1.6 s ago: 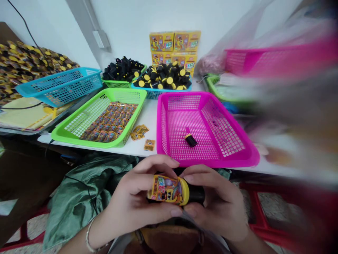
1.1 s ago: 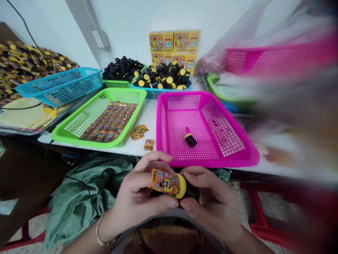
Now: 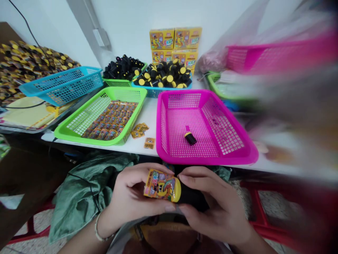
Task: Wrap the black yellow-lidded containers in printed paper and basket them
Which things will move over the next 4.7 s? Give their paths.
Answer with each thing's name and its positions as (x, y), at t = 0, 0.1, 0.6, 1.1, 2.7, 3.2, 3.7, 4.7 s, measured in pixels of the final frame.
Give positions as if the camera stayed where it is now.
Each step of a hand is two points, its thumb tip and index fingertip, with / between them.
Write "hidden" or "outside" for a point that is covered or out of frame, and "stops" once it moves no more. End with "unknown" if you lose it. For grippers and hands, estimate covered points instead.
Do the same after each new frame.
black container with yellow lid: (187, 194) (188, 193) (187, 194) (177, 190) (180, 187) (160, 173) (138, 169) hidden
yellow printed wrapper sleeve: (160, 186) (160, 185) (162, 180) (167, 169) (185, 198) (163, 182) (140, 174) hidden
left hand: (179, 209)/(168, 192) (179, 209)/(155, 186) (177, 202)/(150, 159) (179, 195)/(150, 151) (196, 215)/(161, 158) (165, 185)/(158, 169) (133, 173)/(133, 163) (147, 159)/(154, 149)
right hand: (181, 201)/(179, 181) (183, 198)/(179, 179) (181, 201)/(171, 174) (178, 196)/(176, 172) unknown

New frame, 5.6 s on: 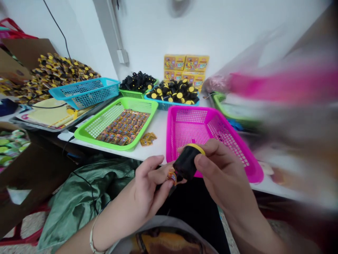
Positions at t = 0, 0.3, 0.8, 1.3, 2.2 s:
black container with yellow lid: (189, 161) (185, 165) (182, 172) (177, 176) (169, 173)
yellow printed wrapper sleeve: (172, 176) (170, 175) (162, 181) (168, 182) (165, 176)
left hand: (167, 185)/(172, 166) (161, 182)/(173, 160) (175, 198)/(143, 163) (176, 191)/(157, 154) (178, 182)/(151, 142)
right hand: (195, 155)/(195, 155) (185, 167)/(198, 162) (181, 178)/(196, 180) (181, 183)/(186, 178) (180, 179)/(170, 158)

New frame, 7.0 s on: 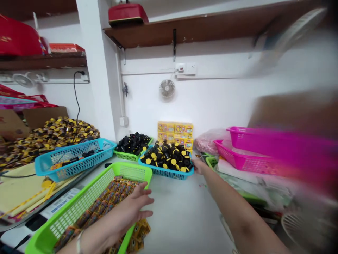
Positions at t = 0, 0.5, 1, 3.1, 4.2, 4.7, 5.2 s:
blue basket of black yellow-lidded containers: (167, 161) (171, 168) (175, 175) (181, 201) (181, 201) (181, 201) (186, 210)
handful of black yellow-lidded containers: hidden hidden hidden (184, 157) (180, 159) (179, 163) (180, 155)
left hand: (149, 200)/(149, 184) outside/(134, 236) (125, 241)/(137, 224) unknown

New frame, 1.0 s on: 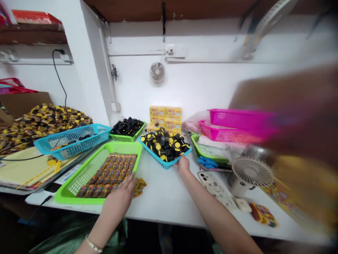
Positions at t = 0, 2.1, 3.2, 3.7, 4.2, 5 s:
blue basket of black yellow-lidded containers: (165, 148) (170, 164) (170, 164) (170, 164) (171, 168) (174, 175)
handful of black yellow-lidded containers: hidden (173, 135) (170, 139) (170, 142) (170, 134) (165, 141)
right hand: (175, 151)/(176, 151) (162, 130)/(162, 129) (170, 140)/(171, 137) (167, 144)/(167, 142) (166, 138)/(166, 136) (163, 142)/(161, 142)

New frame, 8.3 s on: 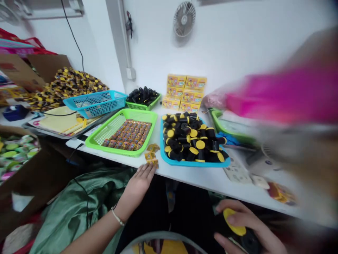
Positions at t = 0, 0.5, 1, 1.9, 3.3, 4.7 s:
black container with yellow lid: (250, 241) (213, 209) (209, 211) (217, 194) (205, 197) (203, 209)
black container with yellow lid: (230, 223) (201, 201) (197, 203) (208, 186) (181, 191) (179, 194)
yellow printed wrapper sleeve: (153, 163) (151, 166) (152, 168) (181, 196) (171, 193) (182, 207)
left hand: (148, 176)/(156, 167) (143, 169)/(150, 167) (149, 166)/(155, 167) (184, 191)/(177, 198) (183, 197)/(186, 183) (188, 194)/(177, 168)
right hand: (219, 234)/(226, 226) (197, 204)/(200, 198) (194, 207)/(196, 199) (210, 185)/(212, 173) (182, 195)/(186, 188) (185, 207)/(180, 183)

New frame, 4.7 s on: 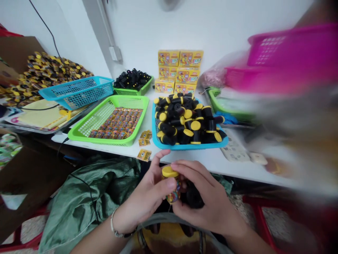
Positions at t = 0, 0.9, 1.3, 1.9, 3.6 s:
black container with yellow lid: (194, 197) (195, 198) (199, 180) (190, 174) hidden
black container with yellow lid: (171, 179) (170, 176) (176, 178) (175, 179) (121, 127)
left hand: (179, 179)/(170, 152) (186, 185)/(171, 160) (175, 184)/(177, 169) (172, 181)/(175, 164) (135, 128)/(129, 127)
right hand: (179, 192)/(171, 168) (176, 189)/(170, 165) (176, 182)/(174, 168) (173, 169)/(173, 169) unknown

